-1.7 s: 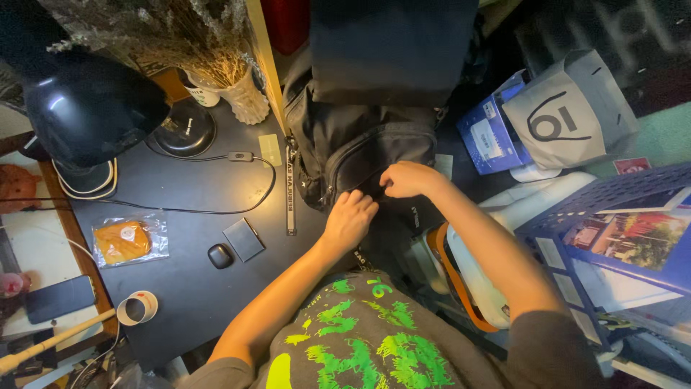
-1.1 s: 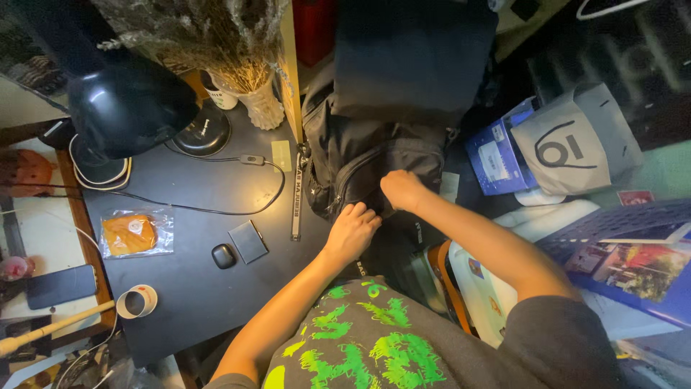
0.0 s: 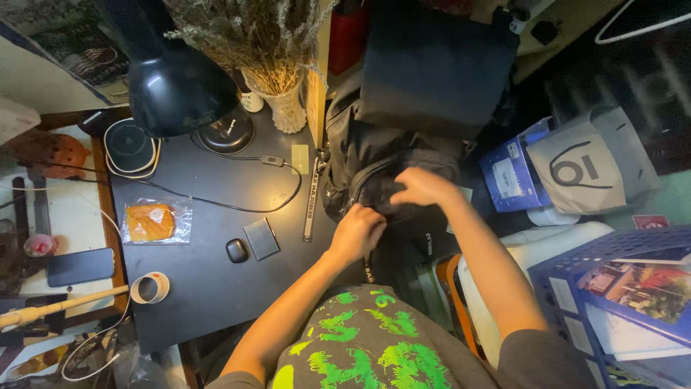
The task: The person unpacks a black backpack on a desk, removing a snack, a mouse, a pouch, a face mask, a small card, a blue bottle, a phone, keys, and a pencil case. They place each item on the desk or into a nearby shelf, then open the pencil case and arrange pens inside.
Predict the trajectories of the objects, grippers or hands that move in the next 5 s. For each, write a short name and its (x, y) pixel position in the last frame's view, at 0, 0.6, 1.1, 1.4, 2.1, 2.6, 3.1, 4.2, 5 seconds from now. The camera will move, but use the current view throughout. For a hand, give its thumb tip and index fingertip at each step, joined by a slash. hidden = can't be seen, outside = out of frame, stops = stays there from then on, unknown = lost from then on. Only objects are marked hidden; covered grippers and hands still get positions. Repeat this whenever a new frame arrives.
black face mask: (380, 197) (353, 195) (246, 184) (239, 181) stops
small clear spray bottle: hidden hidden hidden hidden hidden (389, 206) (273, 207) (272, 178) (276, 178)
left hand: (384, 227)/(382, 221) (344, 207)/(344, 197) (245, 183)/(236, 183) (222, 190)/(204, 189) (298, 219)/(297, 215) (382, 223)/(382, 206) (280, 212)/(275, 205) (278, 187)/(268, 169) (280, 220)/(273, 204)
right hand: (394, 203)/(402, 189) (368, 200)/(370, 192) (411, 215)/(407, 212) (410, 216)/(408, 214) (404, 217)/(404, 209) (395, 213)/(392, 206) (404, 190)/(407, 189) (408, 215)/(410, 216) (406, 218)/(407, 214)

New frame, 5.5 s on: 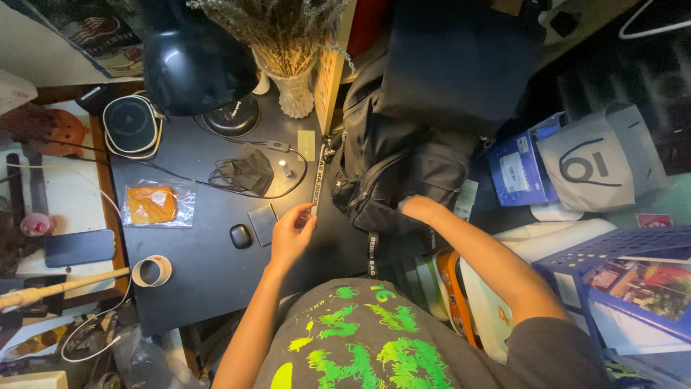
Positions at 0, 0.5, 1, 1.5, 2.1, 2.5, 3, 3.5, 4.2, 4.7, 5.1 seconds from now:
green and tan mini booklets: hidden (422, 180) (393, 189) (374, 194) (303, 207) (302, 206) (297, 202) stops
red-brown mini booklet: hidden hidden hidden hidden hidden hidden hidden (407, 190) (316, 207) (310, 204) (309, 205)
left hand: (314, 220)/(310, 206) (336, 211)/(334, 199) (370, 200)/(368, 192) (362, 202)/(364, 190) (301, 206)/(287, 203) (299, 207)/(282, 202) (295, 219)/(295, 216) (340, 212)/(345, 208) (311, 216)/(310, 216) (303, 212)/(304, 220) (304, 220)/(305, 225)
right hand: (402, 221)/(403, 216) (413, 181)/(415, 175) (408, 174)/(399, 178) (375, 183)/(381, 185) (402, 215)/(412, 212) (393, 222)/(400, 220) (398, 217)/(398, 225) (406, 212)/(392, 186) (409, 204)/(408, 201) (382, 221)/(382, 227) (386, 222)/(377, 222)

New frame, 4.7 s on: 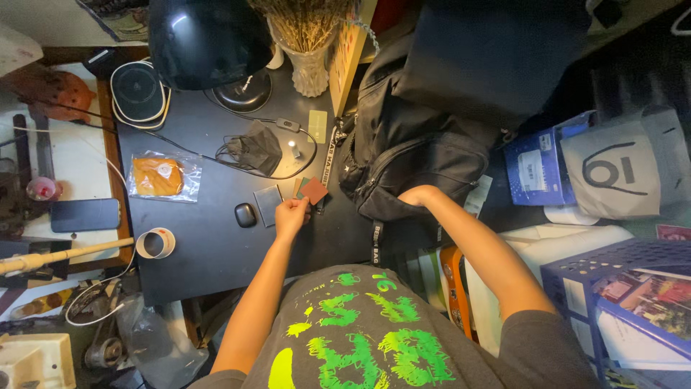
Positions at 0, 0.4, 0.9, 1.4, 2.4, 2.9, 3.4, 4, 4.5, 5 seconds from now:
black Nike backpack: (430, 117) (430, 117) (430, 117) (430, 117) (430, 117) (421, 119) (434, 117) (442, 132) (455, 152) (494, 162)
small blue bottle: hidden hidden hidden hidden (357, 197) (242, 183) (262, 190) (303, 189) (302, 188) (320, 179)
left hand: (307, 199)/(307, 207) (307, 206)/(308, 212) (323, 208)/(322, 211) (349, 207)/(346, 204) (344, 187)/(364, 193) (246, 190)/(246, 177) (264, 191)/(266, 183) (303, 188)/(308, 178) (299, 188)/(306, 178) (319, 185)/(318, 167)
right hand: (387, 214)/(386, 220) (391, 215)/(381, 215) (366, 216)/(366, 221) (417, 216)/(417, 214) (372, 193)/(366, 183) (504, 85)/(526, 79) (560, 122)/(554, 117) (510, 122)/(544, 81) (556, 133)/(569, 132) (600, 171)/(621, 182)

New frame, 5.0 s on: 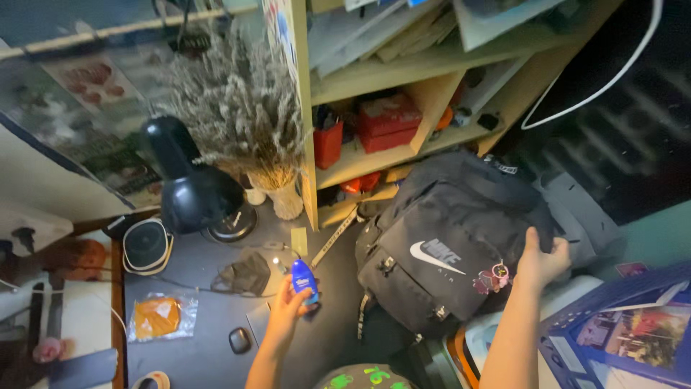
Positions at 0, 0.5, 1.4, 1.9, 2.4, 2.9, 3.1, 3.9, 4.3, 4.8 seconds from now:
black Nike backpack: (453, 238) (444, 226) stops
small clear spray bottle: (279, 265) (279, 265) (279, 265) (279, 265) (277, 255) (368, 144) stops
red-brown mini booklet: (296, 300) (296, 300) (296, 300) (296, 300) (296, 300) (296, 300) (296, 300) (296, 300) (289, 298) (275, 305)
small blue bottle: (304, 282) (355, 247) (338, 150) (341, 144) stops
left hand: (308, 289)/(306, 274) (355, 263)/(349, 250) (249, 320)/(242, 311) (219, 340)/(214, 334) (219, 325)/(217, 318) (245, 319)/(245, 313) (245, 320)/(246, 313) (237, 340)/(236, 335) (235, 349)/(235, 344) (241, 347)/(242, 342)
right hand: (531, 226)/(552, 231) (358, 253)/(357, 239) (333, 162)/(350, 146) (265, 265)/(265, 244) (283, 246)/(284, 239) (363, 144)/(371, 145) (355, 143)/(363, 142) (337, 202)/(343, 204) (294, 314)/(298, 287) (283, 314)/(277, 296)

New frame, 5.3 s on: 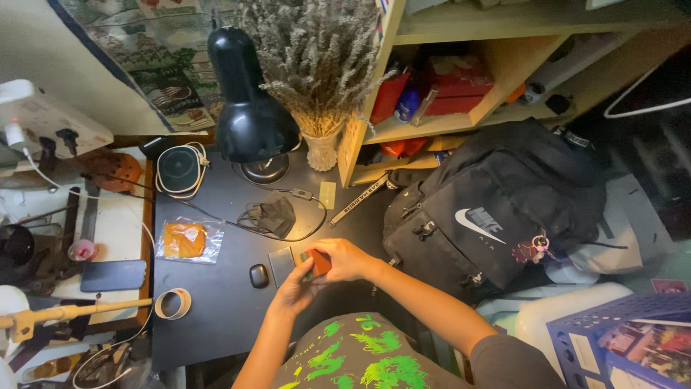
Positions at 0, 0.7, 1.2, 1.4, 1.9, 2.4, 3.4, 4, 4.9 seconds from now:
red-brown mini booklet: (318, 263) (393, 145) (377, 135) (378, 134) (381, 138) (380, 137) (386, 132) stops
dark gray card holder: (282, 265) (282, 265) (282, 265) (282, 265) (282, 265) (282, 265) (289, 268) (366, 216) (481, 71)
left hand: (309, 261)/(319, 252) (337, 246)/(352, 239) (325, 252)/(333, 243) (324, 252)/(331, 244) (302, 259)/(308, 251) (258, 271)/(256, 267) (291, 286)/(279, 247) (341, 257)/(317, 227) (284, 295)/(259, 271)
right hand: (315, 281)/(304, 250) (394, 159)/(396, 130) (375, 141)/(374, 116) (374, 145)/(374, 114) (377, 145)/(388, 130) (374, 151)/(387, 123) (291, 261)/(290, 263) (380, 223)/(379, 221) (476, 80)/(471, 82)

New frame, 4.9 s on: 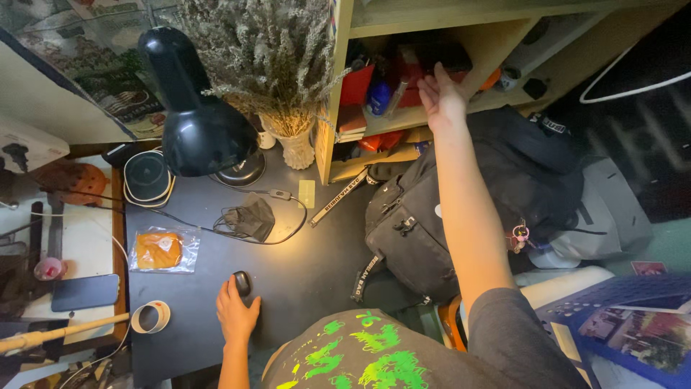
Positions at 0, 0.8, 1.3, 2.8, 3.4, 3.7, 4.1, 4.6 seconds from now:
black Nike backpack: (475, 203) (475, 203) (475, 203) (475, 203) (484, 206) (480, 213) (488, 204) (499, 203)
black earbuds case: (242, 283) (317, 238) (417, 138) (409, 120) stops
left hand: (259, 299)/(230, 277) (327, 253)/(310, 223) (331, 259)/(310, 228) (359, 264)/(358, 253) (412, 210)/(408, 211) (415, 233)/(420, 221) (404, 222)/(405, 203) (403, 199)/(398, 206)
right hand: (441, 67)/(438, 69) (332, 238)/(327, 226) (417, 141)/(415, 140) (496, 211)/(518, 194) (458, 248)/(461, 233) (579, 206)/(584, 201) (587, 147)/(591, 143) (442, 209)/(447, 196)

